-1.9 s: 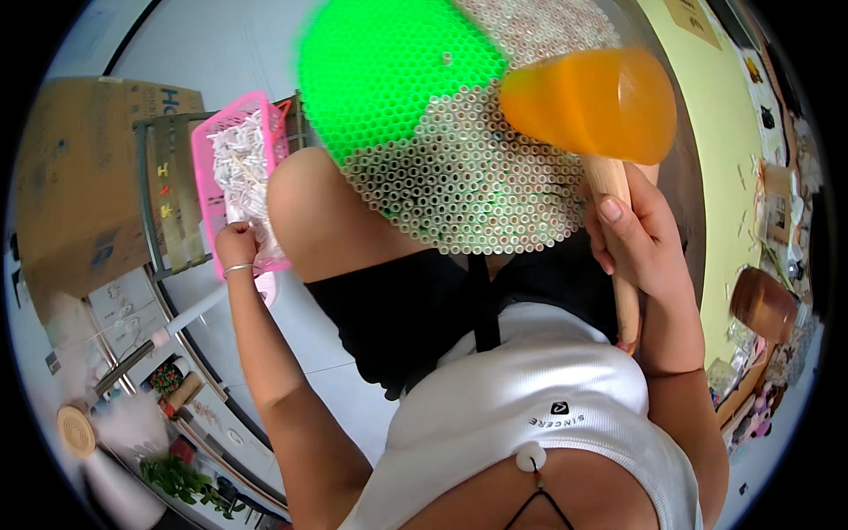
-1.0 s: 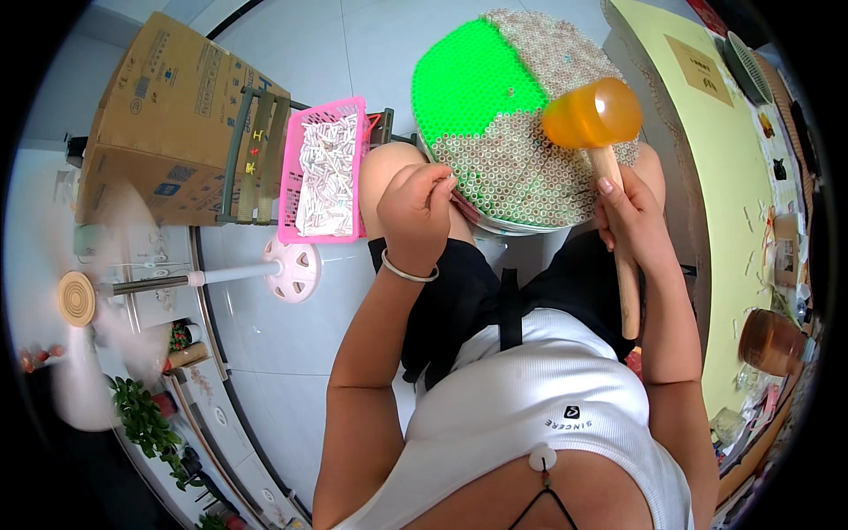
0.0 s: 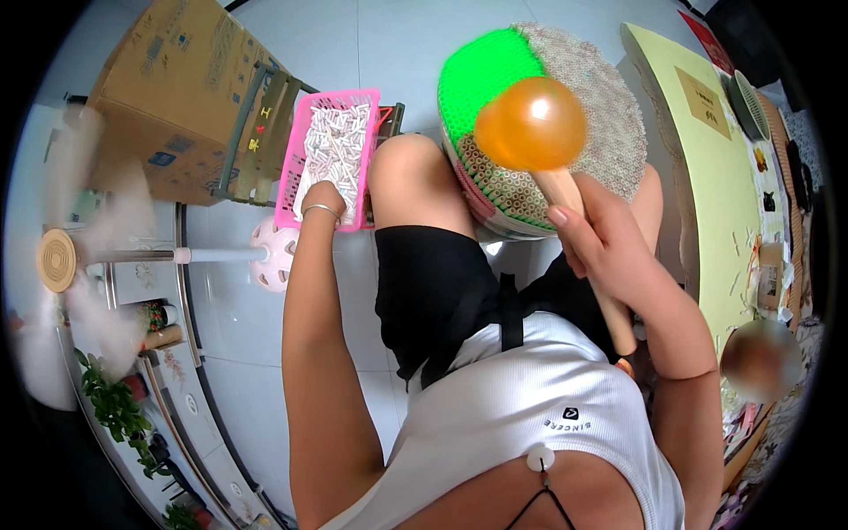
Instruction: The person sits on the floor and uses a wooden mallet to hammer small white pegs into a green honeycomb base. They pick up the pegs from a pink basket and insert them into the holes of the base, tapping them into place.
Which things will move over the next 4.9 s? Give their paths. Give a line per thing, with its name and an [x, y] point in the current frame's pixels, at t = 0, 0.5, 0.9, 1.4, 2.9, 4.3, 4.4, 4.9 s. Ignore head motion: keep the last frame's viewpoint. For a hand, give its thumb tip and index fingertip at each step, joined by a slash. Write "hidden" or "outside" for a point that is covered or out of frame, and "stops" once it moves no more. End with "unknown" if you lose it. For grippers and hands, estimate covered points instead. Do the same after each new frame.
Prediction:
orange mallet with wooden handle: [556, 183] [582, 177] [570, 179] [542, 179] [539, 149] [673, 188] [695, 201] [631, 155]
left hand: [339, 201]/[332, 198] [335, 189]/[334, 186] [459, 169]/[456, 163] [468, 173]/[465, 168] [437, 145]/[433, 140] [302, 169]/[297, 162] [301, 166]/[288, 151] [403, 43]/[387, 50]
right hand: [541, 214]/[558, 220] [575, 195]/[573, 207] [563, 205]/[566, 215] [537, 206]/[549, 218] [538, 174]/[546, 189] [661, 206]/[657, 205] [676, 203]/[674, 204] [621, 160]/[616, 161]

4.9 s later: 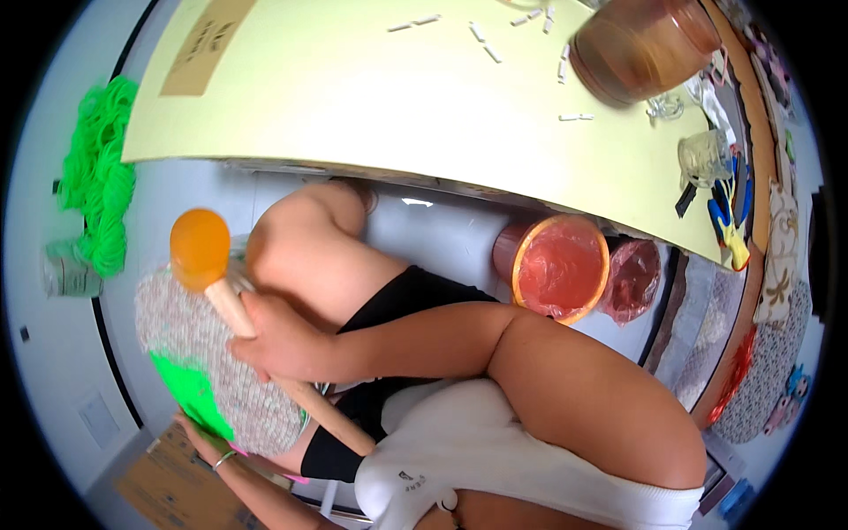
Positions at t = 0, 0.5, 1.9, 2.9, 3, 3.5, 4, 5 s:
orange mallet with wooden handle: [228, 302] [226, 300] [367, 86] stops
round green honeycomb base: [219, 364] [220, 378] [217, 362] [225, 365] [228, 372] [232, 384] [238, 350] [229, 329]
left hand: [177, 411]/[182, 402] [178, 406]/[183, 401] [182, 397]/[184, 392] [189, 419]/[193, 413] [189, 418]/[194, 410] [187, 419]/[191, 412] [196, 399]/[196, 396] [178, 373]/[179, 350]
right hand: [231, 343]/[238, 323] [253, 345]/[255, 323] [449, 228]/[446, 229] [467, 252]/[470, 250] [471, 257]/[475, 254] [478, 244]/[484, 237] [446, 218]/[443, 216] [228, 218]/[222, 220]

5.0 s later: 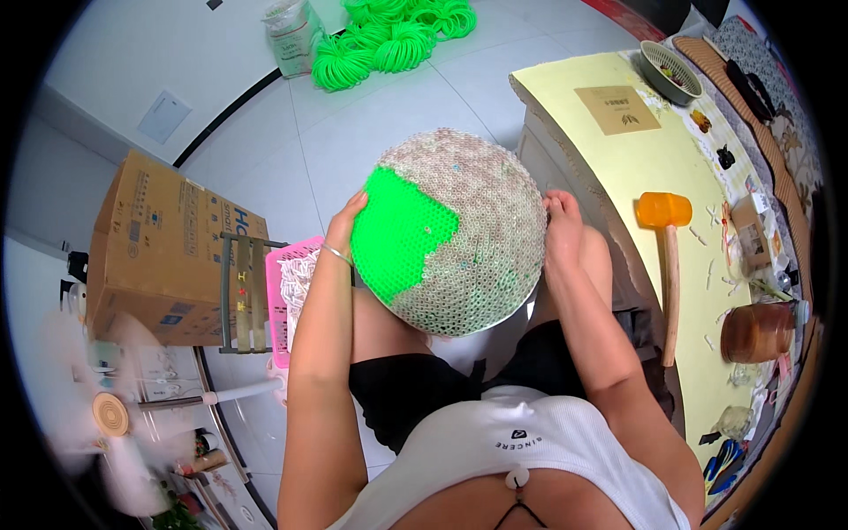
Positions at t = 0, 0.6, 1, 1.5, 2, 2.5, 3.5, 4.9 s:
orange mallet with wooden handle: [669, 242] [669, 242] [669, 242] [669, 242] [669, 242] [669, 242] [672, 251] [591, 267]
small white peg: hidden hidden hidden hidden [497, 331] [539, 346] hidden hidden
left hand: [365, 195]/[376, 187] [330, 243]/[328, 237] [339, 216]/[375, 210] [371, 257]/[356, 241] [501, 345]/[511, 339] [525, 343]/[533, 336] [502, 267]/[505, 264] [331, 305]/[314, 284]
right hand: [551, 198]/[544, 192] [563, 156]/[554, 152] [574, 209]/[567, 203] [574, 222]/[564, 214] [512, 328]/[497, 328] [552, 335]/[537, 327] [648, 325]/[652, 293] [596, 318]/[590, 320]

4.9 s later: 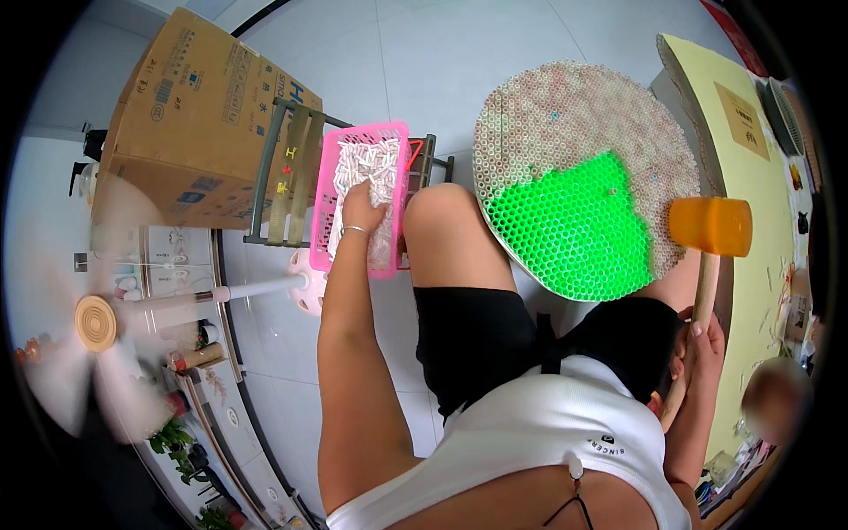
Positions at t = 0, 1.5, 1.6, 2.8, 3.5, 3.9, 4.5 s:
orange mallet with wooden handle: [709, 265] [697, 269] [697, 270] [691, 269] [695, 266] [725, 279] [700, 266]
handful of white pegs: hidden [444, 191] [468, 191] [608, 195] stops
left hand: [386, 208]/[371, 181] [427, 157]/[439, 151] [453, 160]/[462, 154] [600, 226]/[607, 215] [630, 223]/[637, 215] [594, 179]/[598, 170] [593, 194]/[595, 187]
right hand: [696, 318]/[684, 316] [674, 314]/[661, 311] [673, 314]/[661, 311] [662, 319]/[662, 297] [669, 309]/[667, 288] [692, 318]/[693, 297] [678, 306]/[671, 302]

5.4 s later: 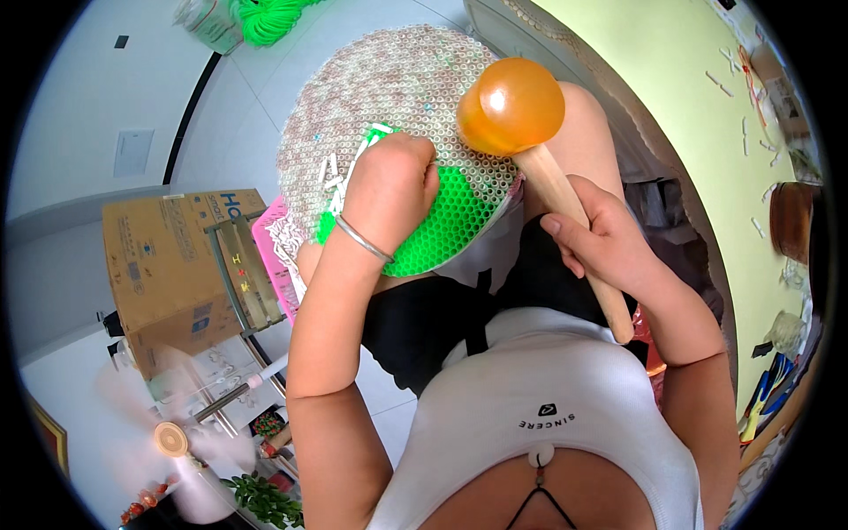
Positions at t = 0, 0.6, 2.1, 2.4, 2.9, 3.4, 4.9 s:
orange mallet with wooden handle: [537, 164] [502, 185] [534, 165] [530, 162] [534, 166] [536, 172] [535, 174]
left hand: [429, 167]/[428, 160] [380, 145]/[384, 135] [421, 167]/[425, 163] [408, 189]/[399, 175] [412, 184]/[408, 172] [414, 180]/[426, 177] [421, 177]/[433, 168]
right hand: [542, 222]/[545, 216] [521, 250]/[528, 228] [536, 212]/[537, 211] [536, 211]/[536, 209] [535, 213]/[536, 213] [537, 215]/[539, 216] [535, 216]/[531, 208]

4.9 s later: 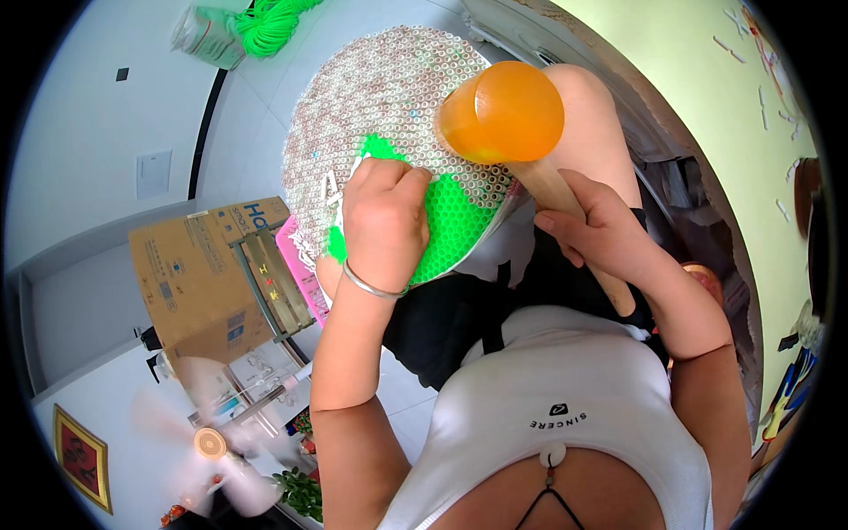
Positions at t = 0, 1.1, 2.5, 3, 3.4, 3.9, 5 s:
orange mallet with wooden handle: [534, 172] [538, 174] [496, 159] [561, 146] [563, 153] [557, 152] [549, 129]
left hand: [416, 186]/[426, 177] [427, 190]/[434, 182] [392, 215]/[395, 208] [428, 173]/[421, 164] [364, 184]/[351, 182] [382, 70]/[378, 38] [436, 174]/[430, 172]
right hand: [536, 218]/[534, 208] [540, 222]/[532, 203] [515, 216]/[541, 212] [568, 203]/[579, 215] [571, 210]/[580, 219] [567, 205]/[576, 214] [560, 194]/[563, 184]

